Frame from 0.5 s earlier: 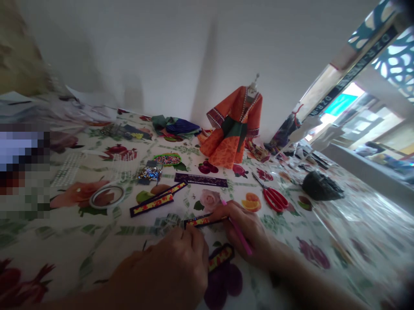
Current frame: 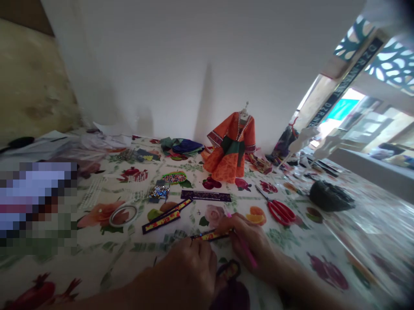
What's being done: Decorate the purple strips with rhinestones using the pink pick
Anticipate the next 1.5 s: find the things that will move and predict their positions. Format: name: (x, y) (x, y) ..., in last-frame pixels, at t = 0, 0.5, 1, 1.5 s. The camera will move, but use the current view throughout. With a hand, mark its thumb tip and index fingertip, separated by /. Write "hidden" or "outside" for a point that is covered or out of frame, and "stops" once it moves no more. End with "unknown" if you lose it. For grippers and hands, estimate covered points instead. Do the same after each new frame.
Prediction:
pink pick: (243, 244) (245, 241) (246, 233) (248, 231)
right hand: (235, 238)/(221, 237) (236, 236)/(222, 231) (238, 228)/(226, 227) (238, 222)/(228, 222)

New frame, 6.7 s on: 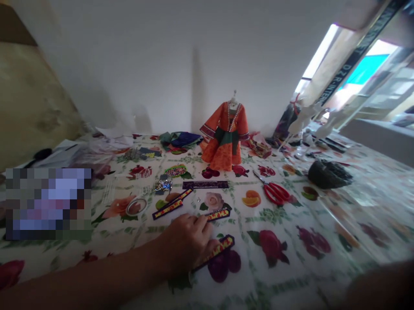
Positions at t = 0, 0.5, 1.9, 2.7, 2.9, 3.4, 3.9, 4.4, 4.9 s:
pink pick: hidden (345, 191) (257, 200) (255, 199) (259, 198) (264, 183) (259, 187) stops

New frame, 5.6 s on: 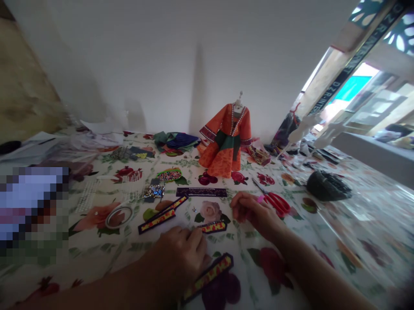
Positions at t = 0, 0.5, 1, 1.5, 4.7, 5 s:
pink pick: (260, 200) (250, 218) (251, 207) (245, 226) (243, 201) (243, 202)
left hand: (207, 250)/(200, 252) (207, 249)/(203, 242) (189, 236)/(186, 220) (193, 254)/(193, 240) (205, 259)/(204, 240) (203, 263)/(203, 245)
right hand: (238, 201)/(233, 208) (235, 210)/(225, 212) (245, 202)/(235, 198) (235, 218)/(228, 223) (237, 198)/(233, 174) (238, 199)/(232, 177)

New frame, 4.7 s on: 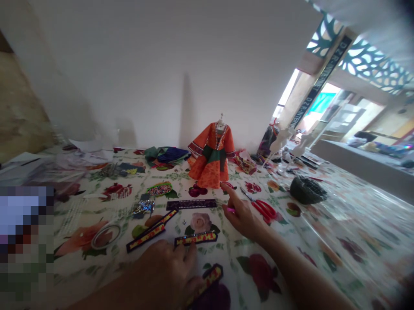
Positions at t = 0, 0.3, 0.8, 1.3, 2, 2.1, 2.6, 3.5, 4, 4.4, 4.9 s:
pink pick: (231, 210) (231, 211) (230, 237) (227, 253) (230, 253) (230, 252) (233, 248) (240, 224) (242, 234) (237, 239) (232, 251)
purple strip with yellow pattern: (195, 239) (196, 239) (197, 238) (195, 239) (195, 241) (194, 240) (195, 241) (196, 240) (199, 239) (193, 242) (192, 246)
left hand: (195, 273)/(195, 254) (193, 278)/(193, 259) (194, 279)/(192, 257) (190, 280)/(190, 249) (191, 281)/(188, 256) (193, 281)/(189, 258) (198, 286)/(195, 259) (211, 303)/(205, 276) (207, 299)/(206, 263) (209, 287)/(207, 275) (199, 289)/(193, 287)
right hand: (226, 208)/(221, 184) (226, 209)/(220, 188) (219, 231)/(209, 228) (217, 248)/(204, 245) (219, 245)/(218, 252) (218, 244)/(221, 253) (221, 240)/(226, 249) (230, 217)/(223, 218) (231, 224)/(224, 229) (226, 231)/(220, 235) (221, 242)/(213, 246)

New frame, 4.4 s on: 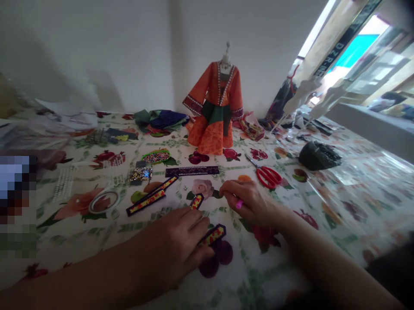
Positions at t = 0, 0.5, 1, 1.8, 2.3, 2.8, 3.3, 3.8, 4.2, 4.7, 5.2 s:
pink pick: (239, 203) (234, 214) (230, 216) (225, 217) (223, 222) (213, 244) (213, 250) (215, 236) (216, 234) (215, 226) (217, 215)
purple strip with yellow pattern: (193, 207) (192, 210) (193, 214) (191, 218) stops
left hand: (211, 245)/(208, 235) (200, 245)/(195, 244) (187, 219)/(189, 230) (183, 213)/(174, 223) (180, 230)/(167, 231) (180, 230)/(167, 233) (176, 232)/(160, 236) (179, 232)/(160, 237) (179, 232)/(159, 241) stops
right hand: (228, 196)/(222, 200) (222, 206)/(214, 209) (220, 209)/(203, 202) (217, 210)/(201, 200) (217, 213)/(198, 204) (204, 230)/(187, 221) (205, 232)/(185, 225) (208, 226)/(187, 214) (214, 221)/(191, 211) (216, 217)/(193, 205) (216, 210)/(195, 193)

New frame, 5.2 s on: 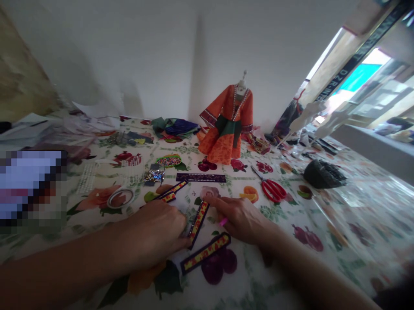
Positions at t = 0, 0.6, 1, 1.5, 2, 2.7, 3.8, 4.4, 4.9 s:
pink pick: (223, 222) (220, 224) (222, 225) (222, 227) (224, 234) (226, 239) (231, 233) (260, 212) (256, 210)
purple strip with yellow pattern: (198, 223) (198, 223) (198, 224) (199, 224) (199, 223) (199, 223) (198, 223) (205, 213) (203, 211)
left hand: (187, 236)/(169, 241) (185, 236)/(171, 240) (186, 235)/(170, 240) (186, 236)/(170, 240) (185, 235)/(169, 240) (186, 235)/(171, 241) (174, 214)/(175, 226) (200, 219)/(194, 229) (205, 225)/(198, 234)
right hand: (222, 217)/(203, 199) (220, 219)/(201, 203) (222, 218)/(202, 203) (222, 219)/(200, 207) (219, 227)/(196, 214) (222, 229)/(198, 217) (224, 221)/(207, 217) (242, 198)/(229, 199) (238, 198)/(226, 203)

